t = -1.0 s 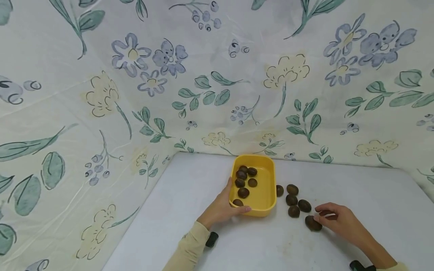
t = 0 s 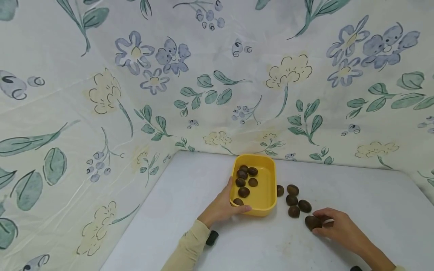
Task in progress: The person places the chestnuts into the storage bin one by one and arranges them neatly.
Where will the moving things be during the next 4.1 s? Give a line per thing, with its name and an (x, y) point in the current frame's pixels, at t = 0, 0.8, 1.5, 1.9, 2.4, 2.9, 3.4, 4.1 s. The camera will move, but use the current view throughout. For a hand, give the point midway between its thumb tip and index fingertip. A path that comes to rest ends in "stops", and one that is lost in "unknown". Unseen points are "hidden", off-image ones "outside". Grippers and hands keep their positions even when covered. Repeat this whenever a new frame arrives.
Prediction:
brown chestnut: (313, 222) (308, 213) (289, 198) (281, 191) (269, 186) (262, 183) (254, 185) (253, 191)
right hand: (300, 222) (296, 214) (277, 197) (269, 191) (258, 185) (249, 183) (242, 187) (241, 193)

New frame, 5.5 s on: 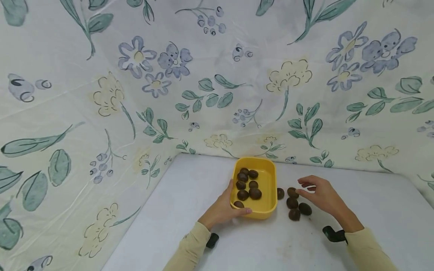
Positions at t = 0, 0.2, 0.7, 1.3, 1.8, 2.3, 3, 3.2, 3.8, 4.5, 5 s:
brown chestnut: (305, 209) (305, 209) (305, 209) (304, 207) (304, 203) (299, 201) (291, 195) (288, 194) (272, 191) (257, 195) (251, 198)
right hand: (284, 186) (289, 192) (292, 203) (291, 207) (291, 204) (287, 202) (278, 196) (275, 194) (260, 191) (245, 195) (239, 199)

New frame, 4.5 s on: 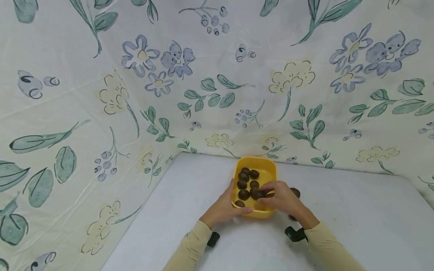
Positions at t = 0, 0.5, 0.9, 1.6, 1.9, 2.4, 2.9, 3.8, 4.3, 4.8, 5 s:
brown chestnut: (258, 195) (252, 198) (252, 200) (250, 202) stops
right hand: (246, 195) (240, 199) (240, 201) (238, 204) (239, 204) (244, 193) (275, 180) (285, 188) stops

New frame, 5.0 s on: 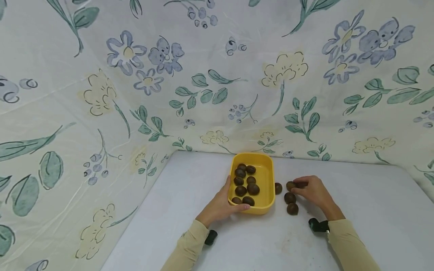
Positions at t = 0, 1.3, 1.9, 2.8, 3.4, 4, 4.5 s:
brown chestnut: (291, 185) (277, 181) (264, 187) (258, 192) (256, 197) stops
right hand: (280, 185) (266, 180) (254, 187) (246, 193) (245, 198) (247, 200) (262, 175)

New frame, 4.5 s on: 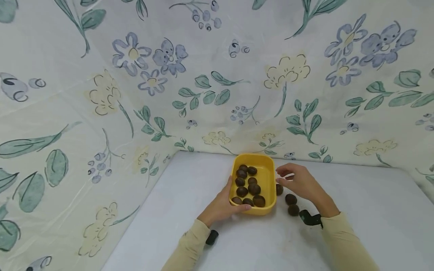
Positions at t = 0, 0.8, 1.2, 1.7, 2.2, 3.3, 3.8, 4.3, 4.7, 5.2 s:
brown chestnut: (291, 199) (291, 199) (291, 199) (290, 198) (290, 197) (287, 184) (281, 177) (275, 173) (270, 169) (265, 169)
right hand: (264, 176) (281, 191) (281, 196) (278, 198) (277, 196) (274, 182) (269, 176) (263, 172) (258, 169) (251, 169)

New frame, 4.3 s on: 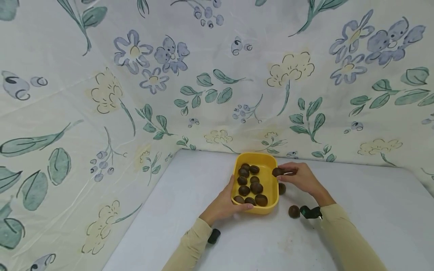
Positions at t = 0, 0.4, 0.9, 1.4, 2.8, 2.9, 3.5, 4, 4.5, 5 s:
brown chestnut: (277, 172) (273, 168) (267, 168) (265, 170) (262, 176) stops
right hand: (265, 171) (260, 168) (253, 168) (251, 170) (250, 169) (253, 166) (272, 175) (273, 185) (271, 187) (269, 188)

